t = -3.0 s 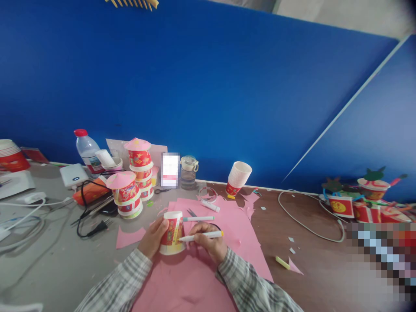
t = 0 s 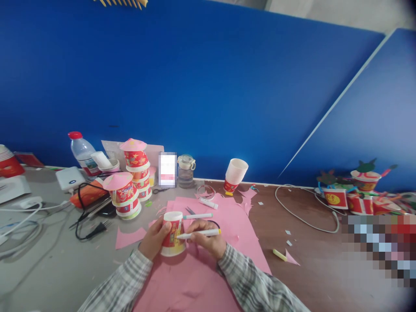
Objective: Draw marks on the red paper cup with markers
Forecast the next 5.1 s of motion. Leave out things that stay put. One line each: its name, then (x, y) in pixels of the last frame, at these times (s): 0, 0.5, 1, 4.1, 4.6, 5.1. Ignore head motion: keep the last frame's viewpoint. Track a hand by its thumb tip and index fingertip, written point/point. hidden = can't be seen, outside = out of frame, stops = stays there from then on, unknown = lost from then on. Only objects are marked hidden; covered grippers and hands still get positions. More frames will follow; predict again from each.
white marker with yellow end: (199, 234) (197, 243) (200, 237) (202, 234) (199, 234) (198, 240)

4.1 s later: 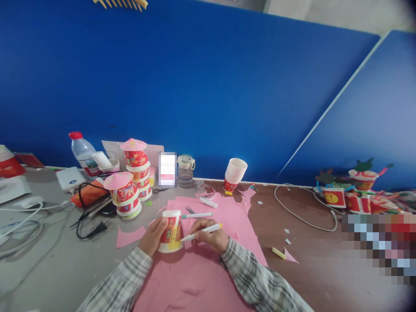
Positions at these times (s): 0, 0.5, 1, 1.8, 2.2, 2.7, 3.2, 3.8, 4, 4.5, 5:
white marker with yellow end: (202, 232) (199, 232) (197, 239) (195, 241) (196, 242) (200, 236) (199, 235) (199, 236) (198, 240) (201, 234) (203, 231)
left hand: (166, 218)/(173, 220) (166, 219)/(173, 219) (167, 219)/(173, 219) (171, 221)/(176, 220) stops
right hand: (192, 237)/(190, 236) (190, 238)/(188, 236) (188, 242)/(186, 240) (186, 243)/(183, 240) (186, 246)/(181, 244) (189, 240)/(184, 238) (189, 236)/(184, 234) (188, 238)/(183, 234) (187, 244)/(181, 242) (191, 235)/(186, 233) (193, 232)/(189, 231)

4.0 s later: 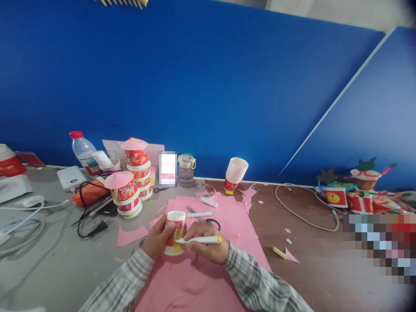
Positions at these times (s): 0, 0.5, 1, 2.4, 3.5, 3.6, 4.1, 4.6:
white marker with yellow end: (199, 240) (202, 234) (204, 231) stops
right hand: (188, 243)/(182, 241) (191, 235)/(187, 233) (193, 232)/(190, 230) (196, 231)/(194, 229) unknown

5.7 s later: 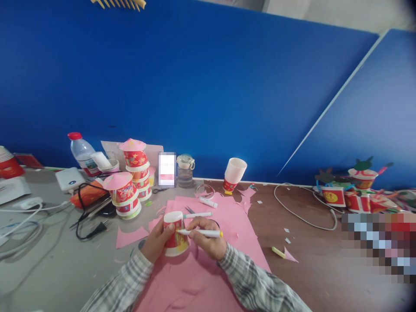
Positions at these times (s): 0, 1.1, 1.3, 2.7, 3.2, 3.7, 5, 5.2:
white marker with yellow end: (200, 233) (203, 230) (203, 229) (210, 233) (199, 243) stops
left hand: (174, 225)/(176, 218) (172, 225)/(175, 216) (172, 225)/(175, 216) (165, 218)/(172, 216) (168, 219)/(172, 217) (169, 220)/(174, 217) stops
right hand: (190, 232)/(187, 231) (193, 229)/(191, 228) (194, 229)/(191, 227) (201, 228)/(190, 223) (190, 243)/(182, 243) (190, 245)/(182, 246) (188, 242)/(181, 239) (189, 242)/(181, 240)

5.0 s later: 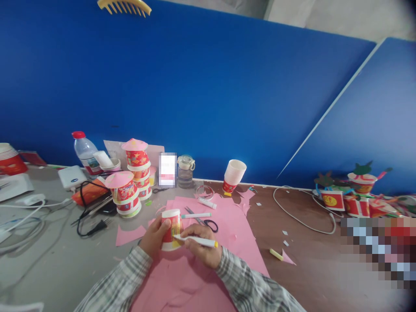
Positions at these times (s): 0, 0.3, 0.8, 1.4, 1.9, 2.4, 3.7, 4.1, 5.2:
white marker with yellow end: (196, 240) (196, 241) (197, 242) (201, 233) stops
right hand: (187, 242)/(180, 238) (187, 242)/(180, 240) (188, 242)/(182, 240) (193, 234)/(189, 233) (193, 234)/(189, 231) (194, 233)/(190, 231) (192, 233)/(188, 232) (191, 232)/(187, 226) (192, 231)/(187, 228)

